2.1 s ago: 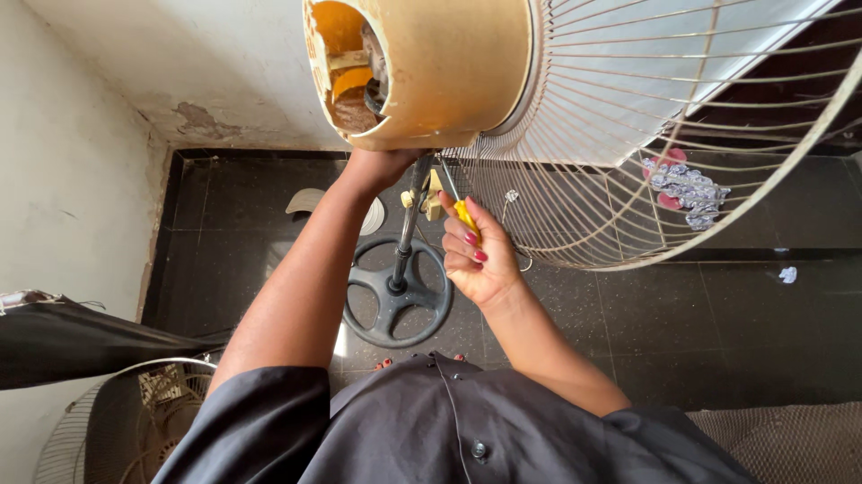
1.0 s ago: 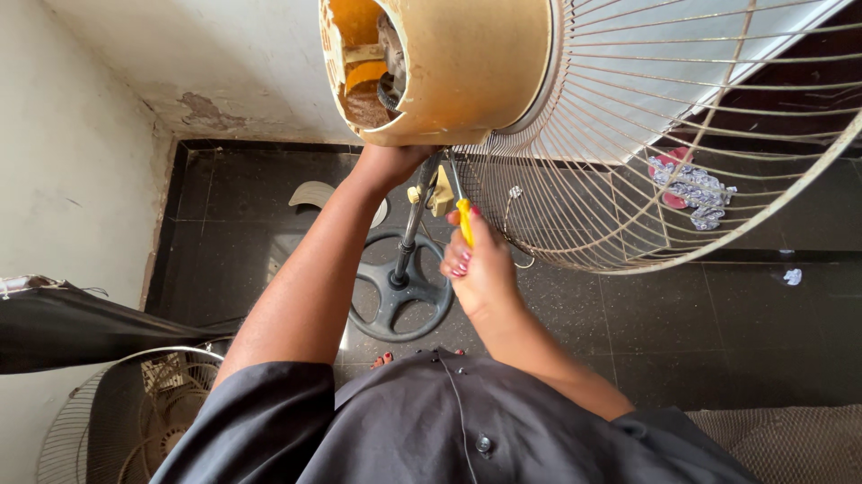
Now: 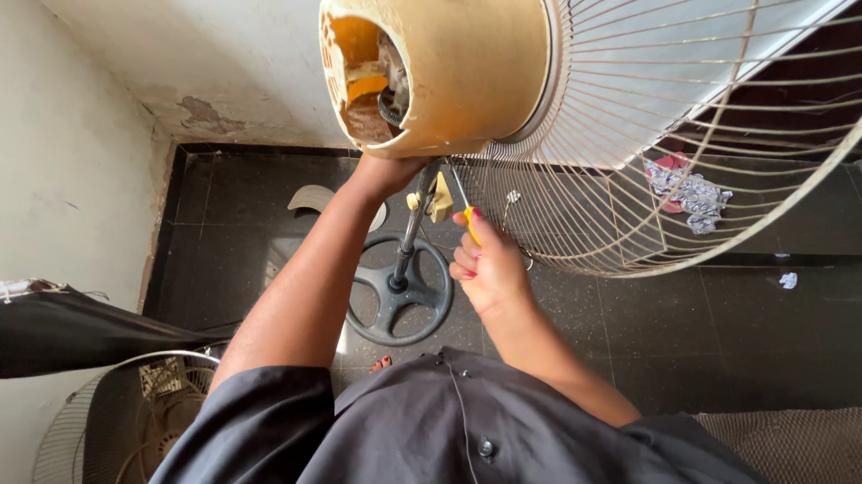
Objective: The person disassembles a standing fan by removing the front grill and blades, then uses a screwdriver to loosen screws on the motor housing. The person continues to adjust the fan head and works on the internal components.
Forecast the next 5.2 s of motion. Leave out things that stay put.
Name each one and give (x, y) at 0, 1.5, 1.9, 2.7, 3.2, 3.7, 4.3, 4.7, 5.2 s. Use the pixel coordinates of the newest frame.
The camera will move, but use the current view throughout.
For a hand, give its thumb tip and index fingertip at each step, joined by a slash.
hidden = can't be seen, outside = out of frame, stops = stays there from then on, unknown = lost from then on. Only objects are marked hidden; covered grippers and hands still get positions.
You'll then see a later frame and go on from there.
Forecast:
yellow-handled screwdriver: (469, 212) (463, 216) (465, 214) (824, 267) (802, 259) (780, 288) outside outside outside
standing fan with yellow motor housing: (465, 78) (462, 85) (460, 83) (457, 66) (458, 64) (452, 71) (464, 57) stops
left hand: (441, 149)/(437, 126) (440, 153)/(437, 131) (435, 153)/(435, 136) (436, 156)/(428, 127) (439, 153)/(431, 124) (436, 155)/(430, 131) (441, 142)/(435, 117) (447, 140)/(436, 108) (443, 135)/(432, 104)
right hand: (473, 218)/(459, 226) (470, 214)/(463, 239) (470, 204)/(468, 236) (787, 268)/(776, 255) (761, 233)/(767, 224) (722, 250)/(735, 253) (784, 232)/(802, 232) (799, 202)/(815, 201) (817, 184)/(834, 186)

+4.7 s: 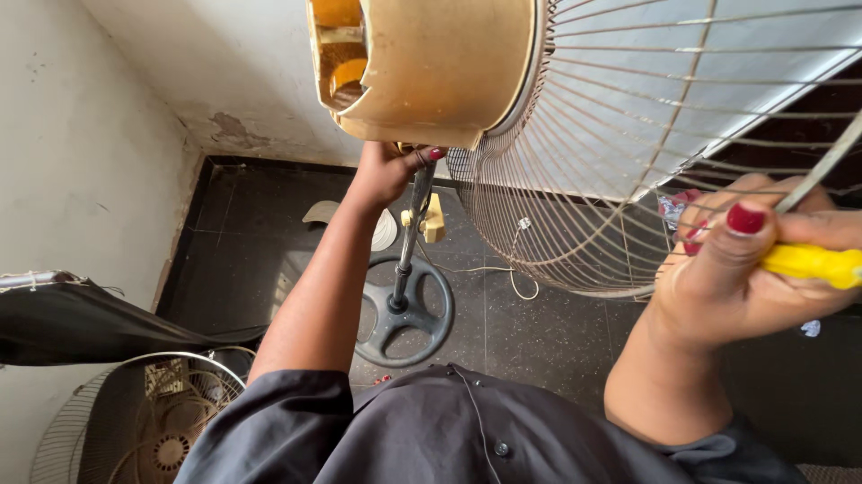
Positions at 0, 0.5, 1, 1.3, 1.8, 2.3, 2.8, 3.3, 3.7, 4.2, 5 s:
yellow-handled screwdriver: (822, 265) (850, 251) (822, 278) (843, 200) outside outside (851, 208) (758, 288) (759, 283) (748, 272) (448, 223)
standing fan with yellow motor housing: (442, 71) (441, 72) (443, 67) (441, 67) (434, 63) (446, 64) (426, 69) (431, 83) (439, 84) (432, 85) (452, 90)
left hand: (440, 151)/(432, 119) (436, 146)/(427, 116) (431, 140)/(425, 116) (430, 137)/(421, 109) (421, 137)/(419, 104) (435, 120)/(421, 88) (424, 134)/(419, 109) (422, 154)/(421, 135) (433, 148)/(433, 122) (440, 149)/(438, 129) (433, 154)/(440, 137)
right hand: (741, 224)/(769, 224) (760, 206)/(788, 210) (726, 228)/(758, 233) (747, 158)/(784, 169) (752, 123)/(812, 141) (786, 92)/(818, 126) (743, 159)/(787, 163) (683, 238)/(718, 243) (682, 239)/(727, 240) (683, 235)/(741, 190) (456, 239)/(435, 231)

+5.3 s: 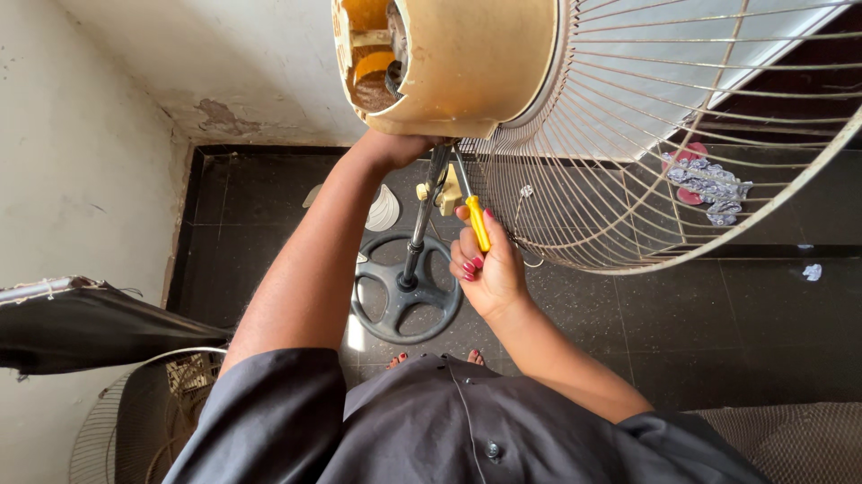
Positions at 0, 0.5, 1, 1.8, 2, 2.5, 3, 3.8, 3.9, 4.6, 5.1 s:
yellow-handled screwdriver: (473, 203) (474, 201) (474, 203) (467, 199) (467, 199) (477, 204) (485, 204) (486, 205) (487, 206) (491, 197) (487, 182)
standing fan with yellow motor housing: (467, 65) (464, 67) (459, 69) (455, 68) (452, 73) (465, 68) (468, 73) (471, 65) (473, 63) (486, 52) (486, 58)
left hand: (447, 136)/(455, 115) (445, 136)/(453, 115) (442, 137)/(450, 115) (448, 138)/(453, 114) (447, 131)/(450, 114) (452, 137)/(454, 111) (458, 145)/(460, 119) (450, 159)/(444, 134) (448, 156)/(437, 129) (452, 145)/(446, 121) (454, 147)/(448, 127)
right hand: (487, 214)/(459, 217) (486, 214)/(460, 215) (488, 211)/(466, 211) (466, 213)/(457, 234) (468, 214)/(467, 229) (484, 194)/(463, 204) (472, 202)/(478, 212) (484, 215)/(486, 189) (483, 212)/(486, 185) (489, 212)/(488, 183) (492, 205)/(491, 176)

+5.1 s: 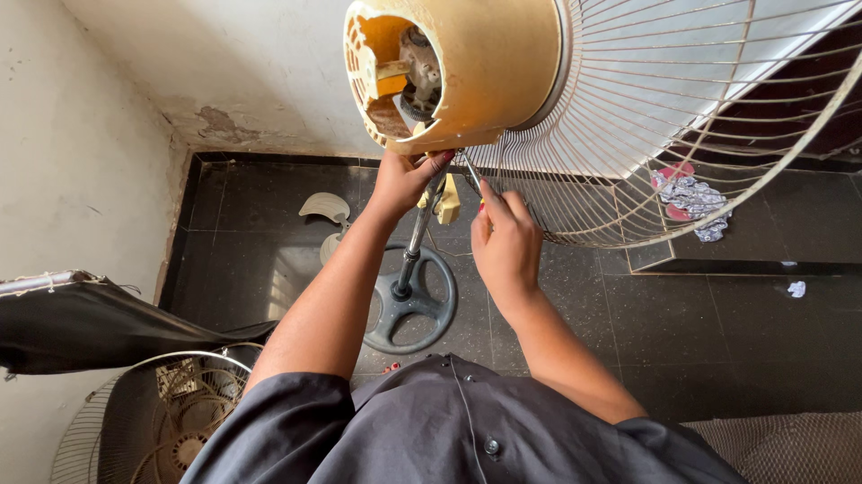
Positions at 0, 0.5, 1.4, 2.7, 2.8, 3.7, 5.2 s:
yellow-handled screwdriver: (480, 188) (483, 202) (475, 208) (468, 198) (470, 201) (459, 213) (460, 217)
standing fan with yellow motor housing: (482, 73) (481, 74) (476, 80) (479, 71) (481, 77) (470, 79) (461, 82)
left hand: (449, 155)/(444, 136) (449, 153)/(446, 137) (445, 156)/(441, 137) (440, 153)/(432, 131) (441, 155)/(431, 133) (434, 156)/(427, 140) (433, 159)/(426, 139)
right hand: (483, 211)/(483, 183) (483, 211)/(485, 188) (471, 218)/(478, 196) (472, 234)/(474, 200) (473, 237)/(474, 202) (452, 227)/(447, 222) (457, 226)/(450, 221)

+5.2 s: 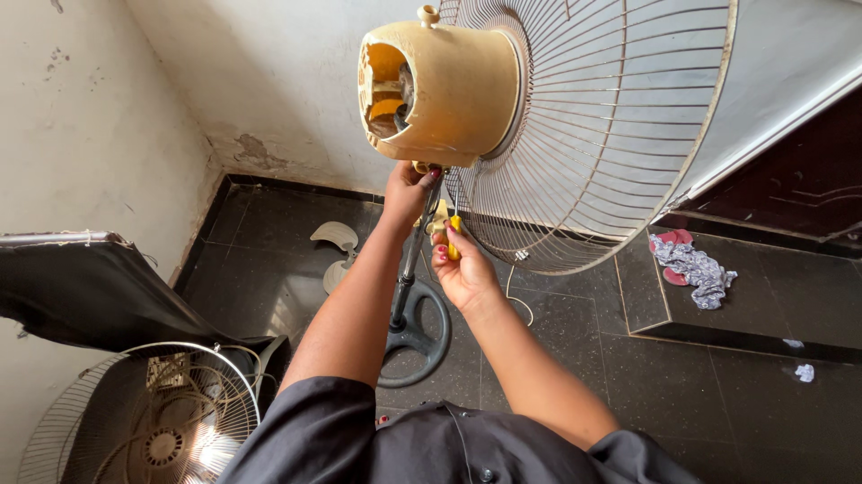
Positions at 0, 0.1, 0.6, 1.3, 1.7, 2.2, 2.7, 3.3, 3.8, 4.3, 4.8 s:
yellow-handled screwdriver: (454, 222) (452, 226) (438, 283) (440, 264) (399, 255) (405, 258) (419, 263) (445, 265) (458, 279) (476, 156) (464, 32)
left hand: (436, 173)/(432, 156) (436, 173)/(432, 155) (437, 172)/(433, 155) (434, 266)/(446, 263) (393, 249)/(405, 247) (399, 252)/(409, 247) (413, 258)/(423, 253) (438, 268)/(437, 251) (430, 193)/(407, 165) (450, 179)/(448, 162) (442, 173)/(450, 159)
right hand: (450, 230)/(445, 226) (449, 234)/(443, 231) (437, 304)/(431, 290) (435, 293)/(438, 268) (448, 326)/(453, 300) (466, 365)/(473, 346) (486, 356)/(492, 343) (448, 273)/(440, 275) (443, 281)/(448, 283) (462, 159)/(440, 121) (451, 107)/(457, 23)

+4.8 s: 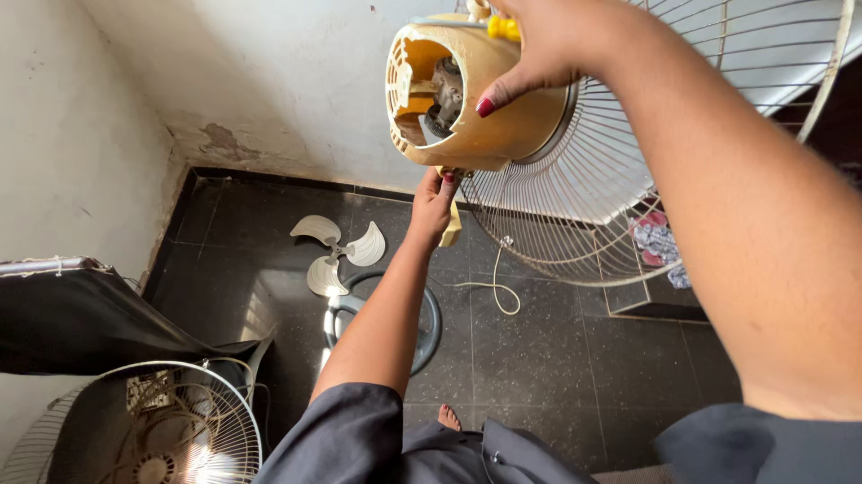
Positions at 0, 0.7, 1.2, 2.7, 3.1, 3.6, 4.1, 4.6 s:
yellow-handled screwdriver: (494, 27) (505, 43) hidden (468, 221) stops
standing fan with yellow motor housing: (505, 105) (496, 117) (493, 117) (486, 94) stops
right hand: (481, 112)/(484, 16) (473, 101)/(514, 53) (466, 90)/(522, 52) (461, 233)/(456, 216) (459, 231)/(454, 213) (470, 230)/(461, 228) (470, 229)/(460, 236) (475, 226)/(459, 238)

